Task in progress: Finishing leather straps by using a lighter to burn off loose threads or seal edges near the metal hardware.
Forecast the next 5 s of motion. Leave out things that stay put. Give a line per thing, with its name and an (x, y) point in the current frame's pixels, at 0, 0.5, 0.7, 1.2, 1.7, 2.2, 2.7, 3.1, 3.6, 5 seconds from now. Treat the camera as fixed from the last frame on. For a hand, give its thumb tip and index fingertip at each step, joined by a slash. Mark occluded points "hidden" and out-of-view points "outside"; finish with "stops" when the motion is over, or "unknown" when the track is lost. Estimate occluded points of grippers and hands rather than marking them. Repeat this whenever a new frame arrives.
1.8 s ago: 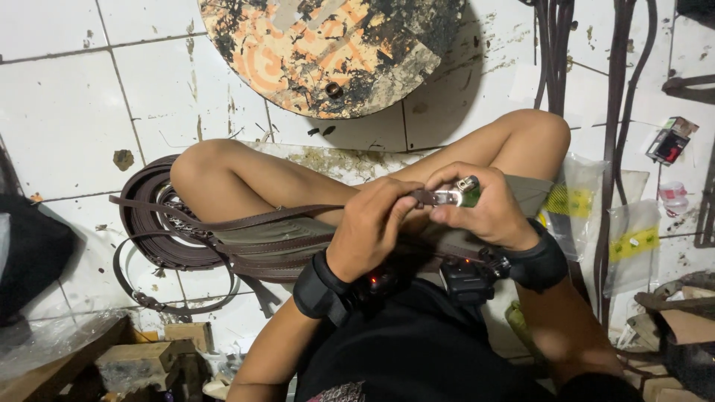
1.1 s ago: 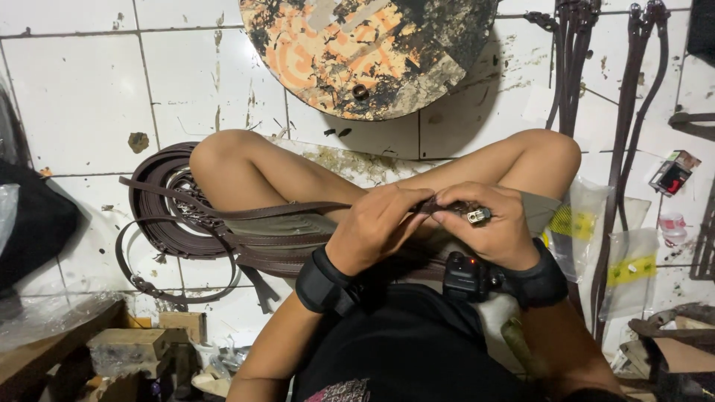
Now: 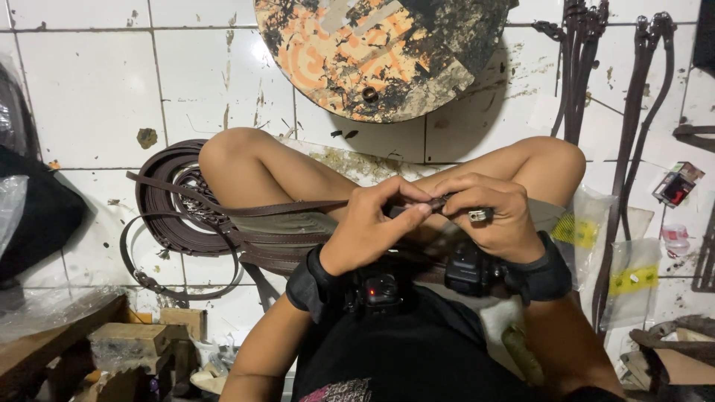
green lighter: (478, 214) (483, 181) (451, 195) (438, 193) (438, 193) (437, 194) (439, 190) (457, 176) (469, 172) (432, 232)
left hand: (422, 211)/(424, 200) (418, 197)/(417, 177) (417, 197)/(418, 174) (417, 196)/(409, 175) (416, 198)/(408, 177) (416, 199)/(408, 178) (414, 198)/(405, 177) (408, 190)/(399, 168) (397, 186)/(389, 164) (399, 201)/(405, 175)
right hand: (446, 208)/(450, 208) (458, 180)/(459, 166) (454, 185)/(446, 199) (451, 180)/(434, 189) (452, 179)/(436, 188) (449, 179)/(436, 190) (451, 177)/(440, 185) (480, 155)/(442, 162) (509, 147)/(452, 148) (415, 204)/(422, 192)

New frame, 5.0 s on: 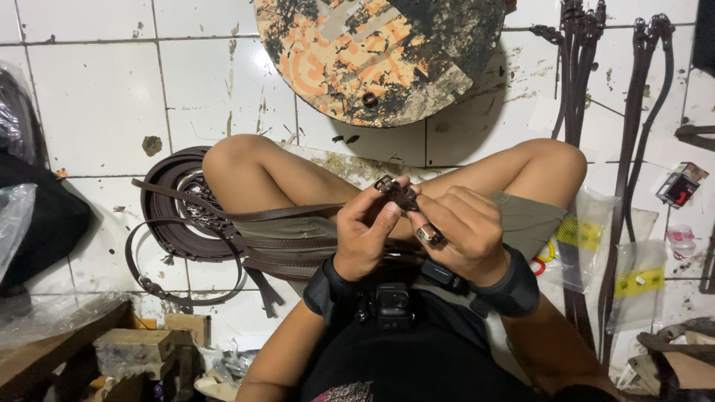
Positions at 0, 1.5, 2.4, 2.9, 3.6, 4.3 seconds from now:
green lighter: (431, 236) (428, 85) (414, 65) stops
brown leather strap with buckle: (302, 211) (259, 213) (428, 181) (412, 202) (436, 202) (447, 209)
left hand: (398, 205)/(404, 180) (363, 181)/(342, 161) (301, 164)/(288, 176) (241, 175)/(224, 190) (403, 200)/(390, 191) (366, 116)/(362, 94)
right hand: (414, 208)/(421, 197) (427, 107)/(426, 69) (633, 186)/(623, 185) (692, 234)/(686, 236) (460, 211)/(451, 196) (475, 200)/(467, 193)

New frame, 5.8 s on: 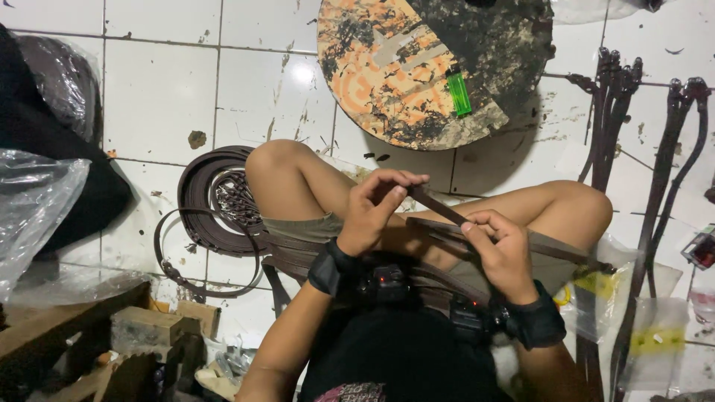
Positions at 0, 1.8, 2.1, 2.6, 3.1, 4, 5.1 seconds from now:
brown leather strap with buckle: (458, 221) (372, 177) (388, 163) (426, 197) (416, 172) (430, 185) hidden
right hand: (468, 225)/(464, 223) (499, 235)/(501, 226) (458, 230)/(457, 218) (535, 250)/(539, 241) (484, 245)/(494, 230) (564, 228)/(572, 216) outside

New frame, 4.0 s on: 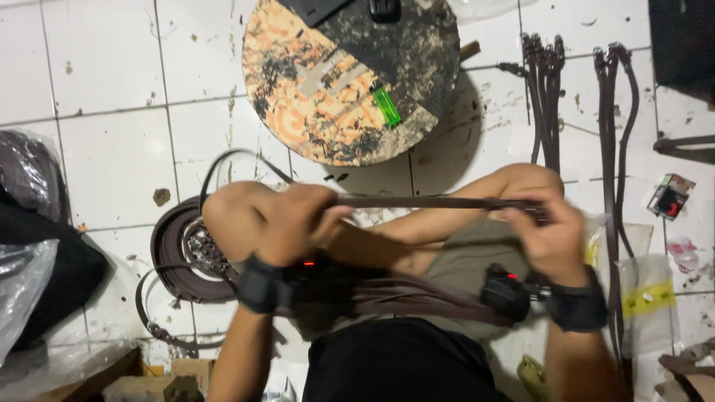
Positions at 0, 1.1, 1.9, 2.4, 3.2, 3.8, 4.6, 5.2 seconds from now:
brown leather strap with buckle: hidden hidden hidden hidden (273, 290) (220, 285) (268, 255) (338, 215)
left hand: (350, 217)/(335, 207) outside (437, 222)/(439, 216) (198, 263)/(205, 254) (223, 277)/(225, 282) (176, 257)/(152, 237) (196, 243)/(146, 232) (322, 239)/(322, 222)
right hand: (505, 216)/(509, 203) outside (535, 325)/(539, 302) (424, 257)/(417, 251) (290, 292)/(289, 279) (309, 293)/(310, 287) (378, 271)/(374, 259) (352, 185)/(342, 178)

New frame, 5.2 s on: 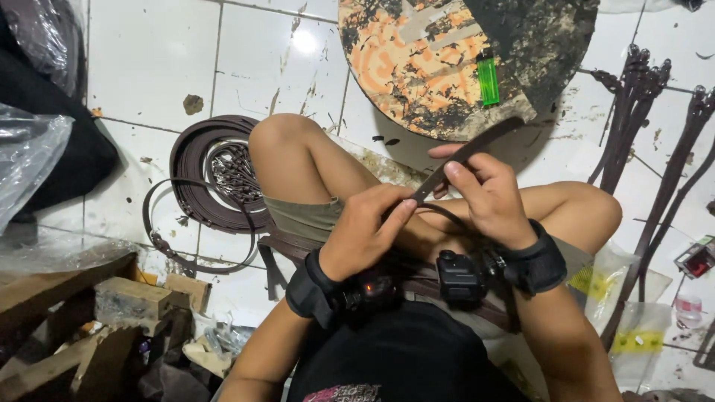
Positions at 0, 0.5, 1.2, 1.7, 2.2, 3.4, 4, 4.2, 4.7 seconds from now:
green lighter: (487, 78) (489, 82) (463, 197) (441, 201) (433, 199) (424, 205) (436, 189) (434, 191) (435, 209)
brown leather strap with buckle: (433, 190) (415, 202) (404, 207) (410, 191) (407, 192) (404, 192) stops
left hand: (415, 210)/(418, 193) (377, 190)/(382, 186) (388, 194)/(390, 176) (398, 202)/(401, 186) (400, 203)/(403, 185) (396, 204)/(399, 187) (389, 201)/(400, 193) (389, 202)/(400, 195) (388, 200)/(395, 186)
right hand: (457, 162)/(442, 151) (477, 106)/(496, 73) (470, 198)/(457, 185) (444, 177)/(430, 202) (439, 180)/(421, 200) (429, 184)/(413, 206) (424, 193)/(421, 200) (425, 193)/(421, 197) (440, 185)/(425, 207)

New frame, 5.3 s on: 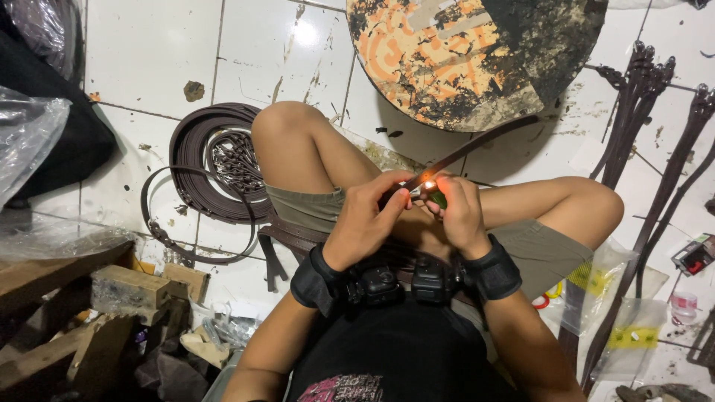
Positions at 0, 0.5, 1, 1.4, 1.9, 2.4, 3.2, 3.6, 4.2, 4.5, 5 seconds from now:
green lighter: (436, 195) (439, 195) (448, 179) (467, 154) (489, 81) stops
brown leather strap with buckle: (416, 181) (416, 182) (416, 180) (412, 196) (366, 199) (335, 215) (367, 245) (413, 250) (375, 206) (357, 191) (350, 204)
left hand: (405, 192)/(411, 179) (407, 192)/(413, 178) (403, 190)/(411, 180) (386, 179)/(396, 168) (294, 153)/(299, 141) (120, 168)/(161, 152) unknown
right hand: (445, 177)/(426, 196) (445, 175)/(430, 200) (441, 180)/(429, 180) (461, 152)/(453, 142) (467, 145)/(467, 123) (420, 226)/(419, 225) (537, 328)/(532, 330) (662, 365)/(645, 357) (529, 261)/(510, 233) (484, 238)/(471, 215) (508, 209)/(502, 198)

